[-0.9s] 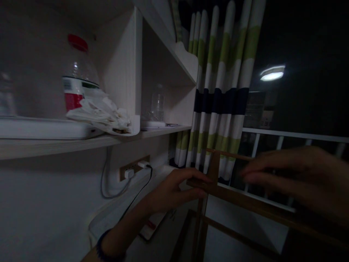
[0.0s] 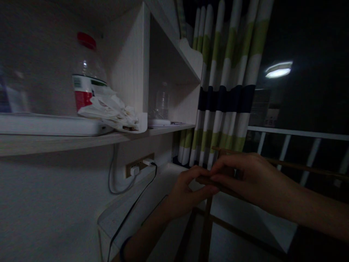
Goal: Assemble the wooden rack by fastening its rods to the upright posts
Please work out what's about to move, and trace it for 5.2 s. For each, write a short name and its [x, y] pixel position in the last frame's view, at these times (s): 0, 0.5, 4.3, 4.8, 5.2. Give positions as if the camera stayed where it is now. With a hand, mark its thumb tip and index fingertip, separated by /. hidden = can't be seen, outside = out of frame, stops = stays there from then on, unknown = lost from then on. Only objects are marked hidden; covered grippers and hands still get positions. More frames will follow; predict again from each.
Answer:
wooden ladder-like side frame: [284, 200] [282, 200] [305, 210] [300, 210] [295, 210]
left hand: [219, 190]/[214, 181] [215, 185]/[215, 184] [216, 179]/[218, 183] stops

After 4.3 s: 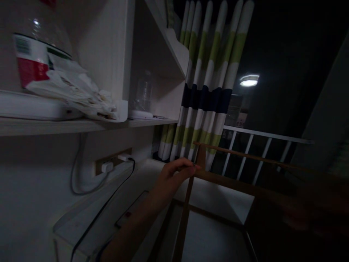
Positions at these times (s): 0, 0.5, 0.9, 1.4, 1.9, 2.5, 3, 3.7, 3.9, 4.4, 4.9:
wooden ladder-like side frame: [259, 186] [256, 186] [253, 187] [251, 187] [251, 186] [253, 186] [253, 185] [252, 185] [253, 185] stops
small metal hex key: hidden [197, 153] [196, 155] [195, 155] [196, 154] [196, 154] [197, 155] [198, 153] [199, 160] [181, 153] [195, 158]

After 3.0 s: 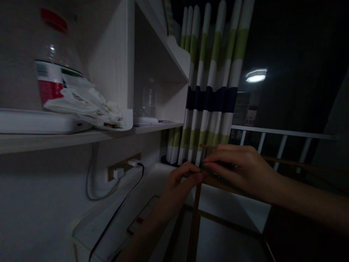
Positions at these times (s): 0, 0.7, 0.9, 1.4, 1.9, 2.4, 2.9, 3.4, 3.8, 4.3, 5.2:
wooden ladder-like side frame: [268, 193] [267, 192] [268, 193] [270, 195] [269, 196] [269, 196] [273, 198] [273, 198] [273, 197] [278, 199] [267, 198]
small metal hex key: [203, 160] [204, 158] [205, 166] [186, 159] [201, 163] [208, 170] [189, 169] [198, 161] [209, 164] [188, 164] [209, 169]
left hand: [202, 176]/[202, 181] [203, 174]/[204, 180] [203, 174]/[204, 180] [202, 174]/[204, 177] [203, 174]/[204, 180] [202, 173]/[204, 179] [202, 174]/[205, 173] [202, 175]/[205, 179] [202, 174]/[206, 178] [198, 175]/[198, 175] [202, 175]/[205, 179]
right hand: [208, 166]/[204, 167] [219, 166]/[203, 169] [216, 167]/[200, 168] [194, 163]/[187, 161] [207, 161]/[199, 161] [221, 166]/[204, 175] [192, 171]/[182, 171] [192, 156]/[197, 165] [218, 166]/[220, 173] [193, 174]/[198, 181] [216, 171]/[226, 180]

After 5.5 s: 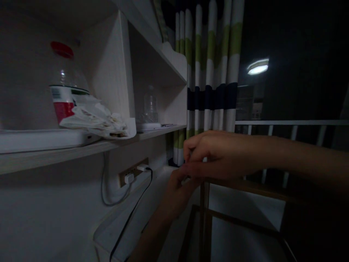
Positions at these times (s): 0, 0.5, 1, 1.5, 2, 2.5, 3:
wooden ladder-like side frame: [278, 194] [282, 194] [279, 194] [280, 194] [284, 193] [288, 192] [289, 192]
small metal hex key: [204, 164] [198, 161] [208, 163] [212, 169] [196, 164] [183, 160] [188, 161]
left hand: [200, 175]/[199, 171] [205, 173]/[208, 177] [205, 174]/[210, 177] [204, 174]/[203, 180] [200, 173]/[200, 174] [200, 171]/[205, 172] [203, 172]/[205, 176]
right hand: [181, 173]/[196, 180] [193, 156]/[203, 163] [218, 165]/[213, 170] [219, 176]/[211, 178] [202, 178]/[197, 177] [185, 162]/[179, 157] [187, 158]/[184, 159]

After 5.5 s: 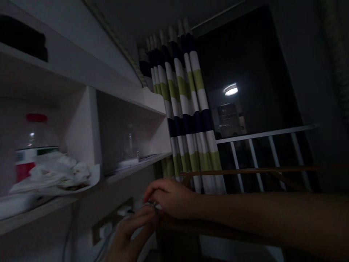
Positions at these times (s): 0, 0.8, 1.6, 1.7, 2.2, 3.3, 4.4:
wooden ladder-like side frame: [264, 189] [204, 234] [196, 234] [196, 234] [193, 232] [198, 234] [198, 232]
small metal hex key: [151, 205] [163, 207] [151, 212] [151, 213] [144, 221] [144, 216] [153, 211]
left hand: [156, 220]/[159, 226] [160, 222]/[169, 222] [159, 222]/[169, 223] [160, 221]/[169, 221] [158, 222]/[169, 221] stops
right hand: [155, 196]/[145, 204] [172, 199]/[166, 206] [172, 204]/[155, 218] [170, 205]/[155, 219] [149, 218]/[141, 228] [159, 214]/[146, 228] [148, 206]/[157, 215]

